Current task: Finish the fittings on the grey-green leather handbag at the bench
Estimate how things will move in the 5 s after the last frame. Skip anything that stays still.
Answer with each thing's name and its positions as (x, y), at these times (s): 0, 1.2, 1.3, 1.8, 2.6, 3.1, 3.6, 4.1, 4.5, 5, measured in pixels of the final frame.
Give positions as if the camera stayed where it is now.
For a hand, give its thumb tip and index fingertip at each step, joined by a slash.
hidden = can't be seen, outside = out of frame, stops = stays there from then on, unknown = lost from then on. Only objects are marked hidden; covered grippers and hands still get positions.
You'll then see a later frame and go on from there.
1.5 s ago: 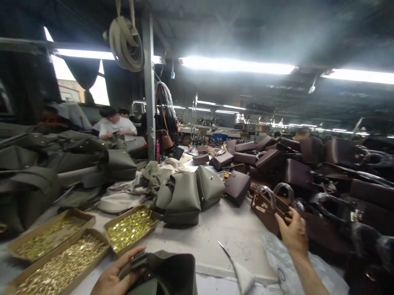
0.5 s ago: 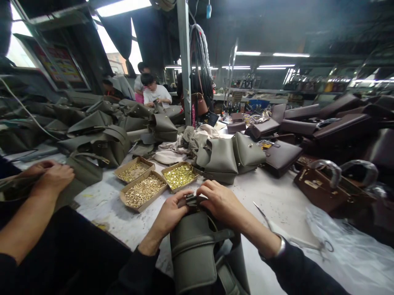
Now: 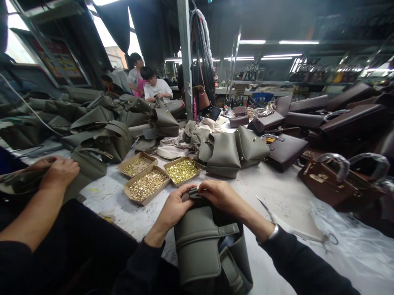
grey-green leather handbag: (211, 247) (212, 250) (212, 250) (210, 247) (211, 246) (211, 248) (205, 243) (200, 231) (200, 234) (208, 241)
right hand: (202, 194)/(200, 196) (199, 193)/(202, 191) (199, 196)/(202, 191) (203, 205)/(198, 188) (201, 198)/(198, 188) (199, 192)/(200, 194) (194, 196)/(200, 198) (196, 192)/(202, 197) (195, 194)/(200, 198) (201, 203)/(200, 196)

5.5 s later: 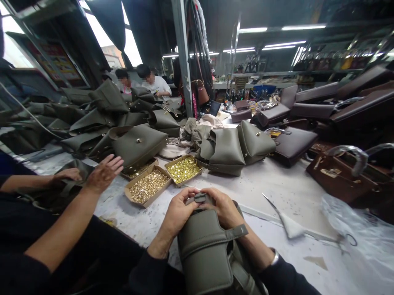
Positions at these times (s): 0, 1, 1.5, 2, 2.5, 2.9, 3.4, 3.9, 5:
grey-green leather handbag: (214, 254) (214, 246) (215, 247) (208, 249) (201, 246) (197, 255) (201, 256) (201, 247) (202, 245)
left hand: (199, 202)/(199, 194) (202, 198)/(205, 196) (204, 217)/(209, 219) (196, 206)/(195, 209) unknown
right hand: (199, 205)/(198, 194) (206, 204)/(204, 198) (207, 204)/(203, 195) (206, 204)/(203, 195) (212, 199)/(209, 190) (209, 204)/(201, 194) (207, 201)/(202, 193) (204, 198)/(202, 195) (203, 203)/(205, 196)

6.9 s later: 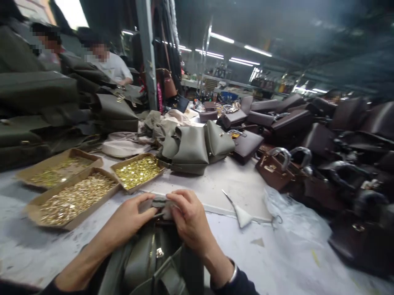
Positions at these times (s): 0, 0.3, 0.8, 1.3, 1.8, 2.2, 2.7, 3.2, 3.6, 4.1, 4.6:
grey-green leather handbag: (154, 258) (161, 250) (162, 265) (153, 270) outside outside outside (146, 287) (148, 289) (151, 288) (154, 280)
awl with white wrapped handle: (240, 214) (239, 212) (241, 215) (226, 216) (164, 235) (158, 248) (146, 242) (148, 240) (146, 244) (142, 244) (151, 235)
left hand: (158, 207)/(160, 200) (158, 208)/(161, 194) (149, 217)/(159, 204) (131, 218)/(132, 210) (134, 229)/(132, 218) (131, 229)/(127, 218) (125, 226)/(118, 217) (123, 228)/(114, 218) (123, 227)/(112, 218) (123, 228)/(110, 218) (134, 220)/(122, 213)
right hand: (178, 208)/(171, 199) (231, 206)/(232, 198) (235, 210)/(234, 206) (219, 216)/(214, 204) (165, 233)/(152, 240) (160, 249)/(153, 256) (148, 244)/(136, 248) (142, 253)/(135, 246) (140, 257)/(134, 251) (138, 259)/(131, 256) (153, 243)/(141, 241)

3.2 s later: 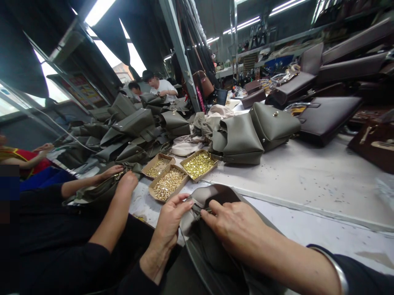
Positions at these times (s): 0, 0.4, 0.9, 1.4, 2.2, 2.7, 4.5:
awl with white wrapped handle: (215, 216) (215, 219) (213, 218) (220, 212) (215, 216) (212, 220) (211, 229)
left hand: (196, 203)/(189, 196) (196, 203)/(188, 197) (196, 203)/(186, 196) (202, 199)/(192, 193) (194, 204)/(185, 197) (193, 206)/(184, 199) (192, 212)/(185, 204)
right hand: (213, 224)/(207, 218) (212, 226)/(207, 221) (211, 228)/(206, 224) (220, 219)/(211, 216) (217, 225)/(208, 221) (210, 231)/(205, 229) (212, 245)/(208, 245)

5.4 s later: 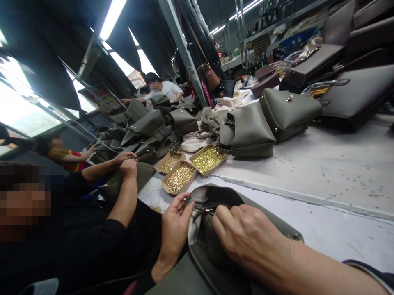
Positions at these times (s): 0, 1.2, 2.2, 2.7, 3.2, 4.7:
grey-green leather handbag: (228, 250) (238, 237) (252, 244) (257, 236) (247, 228) (241, 225)
awl with white wrapped handle: (222, 216) (319, 190) (325, 198) stops
left hand: (195, 202)/(188, 195) (196, 204)/(197, 192) (223, 193)/(221, 183) (227, 194)/(224, 185) (226, 192)/(221, 184) (225, 202)/(221, 190)
right hand: (229, 229)/(226, 237) (309, 186)/(305, 179) (225, 189)/(219, 186) (226, 185)/(229, 184) (223, 184)/(227, 185) (230, 195)/(228, 198)

